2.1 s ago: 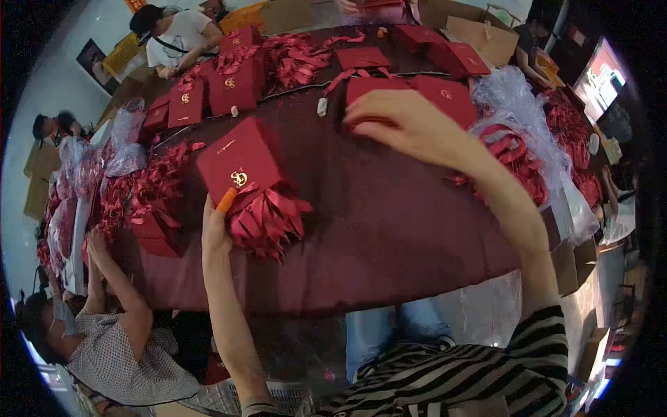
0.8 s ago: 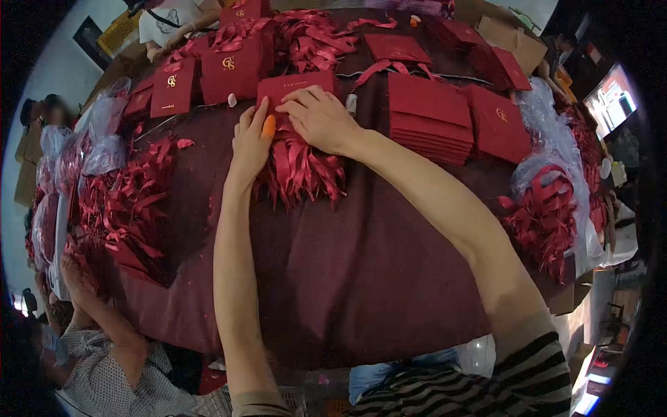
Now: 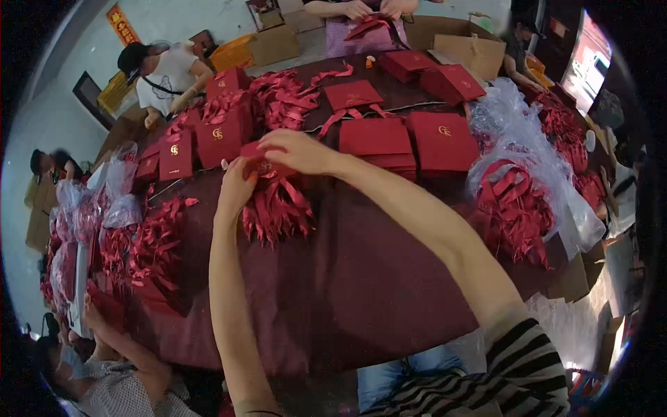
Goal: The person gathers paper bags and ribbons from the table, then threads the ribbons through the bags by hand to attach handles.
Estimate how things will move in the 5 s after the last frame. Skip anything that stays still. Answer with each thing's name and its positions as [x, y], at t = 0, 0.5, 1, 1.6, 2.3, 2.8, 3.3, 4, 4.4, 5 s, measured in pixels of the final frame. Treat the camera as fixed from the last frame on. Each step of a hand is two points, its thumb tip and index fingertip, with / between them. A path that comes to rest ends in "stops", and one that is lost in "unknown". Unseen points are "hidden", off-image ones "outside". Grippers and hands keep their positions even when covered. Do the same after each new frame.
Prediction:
stack of flat red paper bags: [376, 144] [376, 149] [372, 150] [377, 147] [384, 147] [371, 173] [377, 273] [413, 394] [418, 379] [427, 381]
left hand: [253, 172]/[252, 157] [249, 145]/[250, 137] [358, 143]/[332, 150] [360, 131]/[363, 133] [370, 126]/[361, 132] [341, 179]/[313, 158] [368, 286]/[324, 252] [400, 397]/[375, 380] [413, 382]/[381, 369] [422, 381]/[419, 361]
right hand: [266, 155]/[261, 149] [377, 143]/[374, 128] [379, 154]/[374, 127] [382, 157]/[383, 127] [390, 148]/[391, 124] [401, 146]/[414, 108] [400, 283]/[408, 219] [434, 399]/[449, 362] [426, 378]/[437, 350] [555, 287]/[560, 274]

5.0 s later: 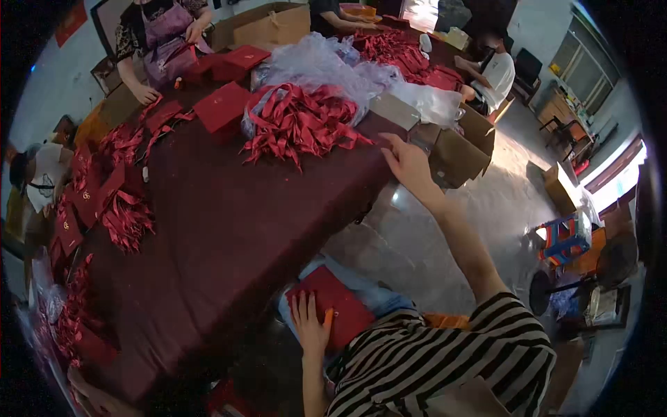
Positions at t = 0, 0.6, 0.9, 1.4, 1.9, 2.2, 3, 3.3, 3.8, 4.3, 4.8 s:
stack of flat red paper bags: [331, 305] [330, 313] [330, 311] [325, 307] [312, 298] stops
red paper bag with gold logo: [336, 310] [336, 315] [337, 316] [341, 316] [339, 326] [337, 327] [342, 326] [343, 324] [342, 329] [338, 327] [343, 324]
red satin ribbon: [365, 141] [343, 51] [389, 190] [349, 296] [362, 287] [360, 287] [357, 288] [356, 288] [354, 289] [352, 301] [371, 293]
left hand: [331, 309]/[312, 292] [333, 319]/[322, 302] [331, 319]/[320, 302] [334, 316]/[326, 305] [327, 319]/[323, 306] [327, 319]/[324, 308] [329, 324]/[327, 309] [333, 324]/[330, 311] [325, 323]/[324, 315] [312, 314]/[310, 308] [303, 316]/[299, 307]
right hand: [384, 151]/[383, 138] [388, 4]/outside [403, 207]/[396, 202] [349, 298]/[347, 295] [345, 312]/[346, 308] [342, 312]/[342, 308] [342, 312]/[338, 304] [343, 310]/[335, 301] [346, 316]/[341, 309] [352, 318]/[337, 301] [439, 276]/[407, 285]

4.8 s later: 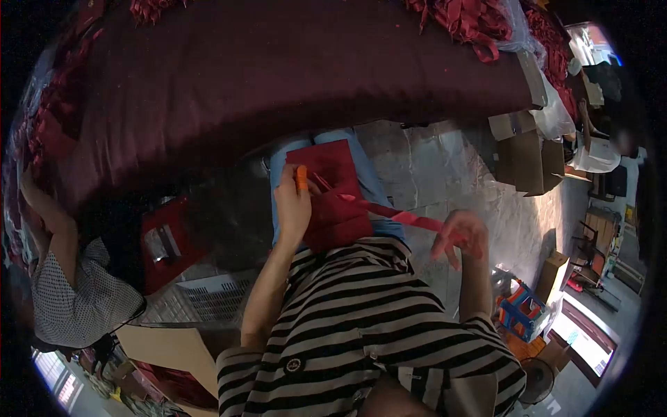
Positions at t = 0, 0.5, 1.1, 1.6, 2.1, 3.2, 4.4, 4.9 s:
red paper bag with gold logo: [336, 219] [338, 219] [317, 221] [318, 221] [317, 226] [316, 229] [331, 219] [362, 232]
red satin ribbon: [396, 215] [404, 197] [342, 192] [351, 197] [341, 187] [337, 193] hidden [369, 204]
left hand: [300, 181]/[302, 168] [324, 212]/[329, 187] [304, 220]/[306, 201] [305, 218]/[307, 198] [306, 222]/[312, 203] [314, 215]/[316, 205] [315, 197]/[310, 177] [350, 246]/[352, 207]
right hand: [474, 260]/[442, 240] [479, 181]/[464, 184] [326, 220]/[329, 220] [318, 217]/[323, 217] [319, 216]/[324, 214] [319, 224]/[321, 215] [325, 199]/[326, 192] [381, 180]/[381, 182]

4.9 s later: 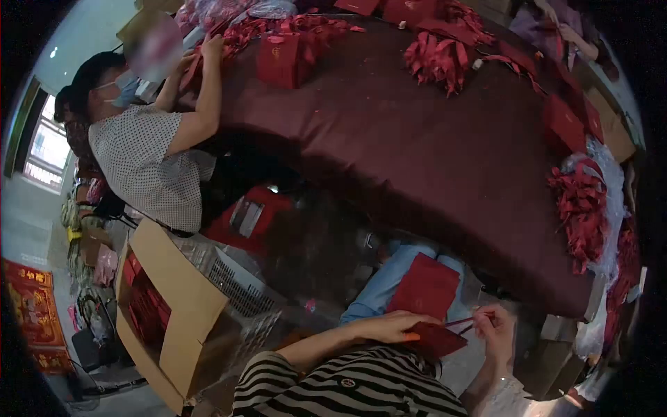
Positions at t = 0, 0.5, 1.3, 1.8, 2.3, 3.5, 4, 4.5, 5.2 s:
red paper bag with gold logo: [436, 340] [456, 308] [416, 312] [415, 315] [415, 314] [415, 315] [410, 315] [412, 316] [425, 318]
red satin ribbon: [460, 324] [498, 298] [440, 282] [428, 277] [428, 275] [430, 282] [432, 279] [436, 280] [442, 281]
red satin ribbon: hidden hidden [589, 286] [462, 324] [462, 312] [448, 308] [450, 313] [438, 305] [469, 328]
left hand: [422, 344]/[442, 320] [443, 332]/[481, 314] [429, 314]/[436, 292] [421, 303]/[427, 293] [421, 303]/[432, 297] [426, 309]/[436, 306] [433, 317]/[432, 315] [436, 299]/[436, 297] [424, 305]/[436, 298]
right hand: [478, 314]/[476, 316] [524, 296]/[526, 286] [599, 336]/[600, 332] [434, 317]/[435, 318] [434, 312]/[437, 312] [439, 315]/[448, 308] [427, 323]/[437, 319] [431, 335]/[443, 315] [519, 367]/[515, 341]

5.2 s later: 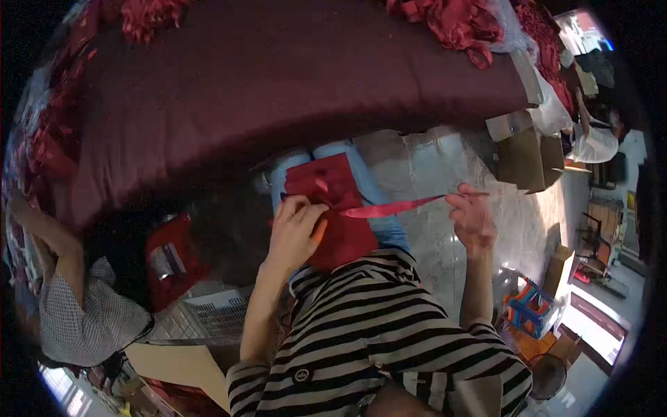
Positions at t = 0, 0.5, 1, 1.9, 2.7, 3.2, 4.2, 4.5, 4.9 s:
red paper bag with gold logo: [336, 232] [335, 237] [324, 240] [322, 248] [330, 243] [340, 235] [345, 232] [342, 229] [356, 241]
red satin ribbon: [321, 185] [313, 191] [300, 198] [305, 201] [307, 198] hidden hidden hidden hidden
red satin ribbon: [391, 208] [389, 226] [352, 214] [353, 214] [357, 210] [326, 204] [336, 216] [344, 216] [353, 219]
left hand: [323, 221]/[328, 207] [309, 234]/[314, 216] [303, 236]/[303, 219] [309, 239]/[311, 224] [315, 238]/[316, 221] [333, 232]/[325, 222] [333, 239]/[333, 232] [334, 237]/[301, 205] [339, 242]/[328, 210]
right hand: [487, 213]/[461, 184] [452, 216]/[440, 223] [320, 232]/[326, 230] [322, 232]/[327, 233] [327, 231]/[332, 223] [332, 191]/[321, 182] [336, 223]/[332, 223] [344, 217]/[337, 213] [355, 224]/[354, 219]

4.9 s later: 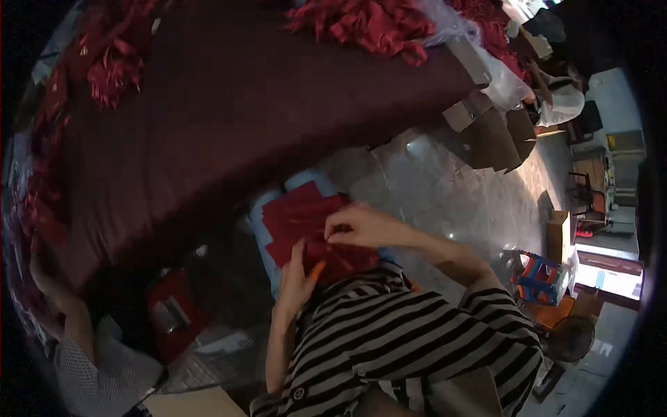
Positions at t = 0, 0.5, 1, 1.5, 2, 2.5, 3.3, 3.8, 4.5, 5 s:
stack of flat red paper bags: [296, 208] [296, 208] [296, 208] [302, 238] [307, 240] [305, 229] [289, 207] stops
red paper bag with gold logo: [339, 259] [331, 256] [285, 280] [152, 127] [138, 124] stops
red paper bag with gold logo: hidden hidden [320, 227] [307, 249] [309, 253] [313, 246] [309, 244] [302, 253] stops
red satin ribbon: hidden hidden [250, 230] [123, 102] [106, 100] [107, 101] hidden hidden hidden hidden
red satin ribbon: [325, 238] [324, 208] [282, 230] [141, 93] [123, 88] [120, 91] hidden hidden hidden hidden
red satin ribbon: hidden hidden hidden hidden hidden [308, 39] [342, 141] [338, 207] stops
left hand: [322, 263]/[306, 236] [316, 264]/[300, 233] [263, 284]/[228, 250] [136, 141]/[107, 125] [133, 146]/[115, 133] [320, 240]/[305, 216] [296, 244]/[290, 227] [296, 244]/[295, 228] stops
right hand: [331, 242]/[330, 238] [339, 168]/[337, 172] [345, 183]/[337, 175] [319, 235]/[309, 213] [345, 66]/[329, 55] [289, 91]/[283, 85] [336, 218]/[332, 214] [314, 240]/[317, 236] stops

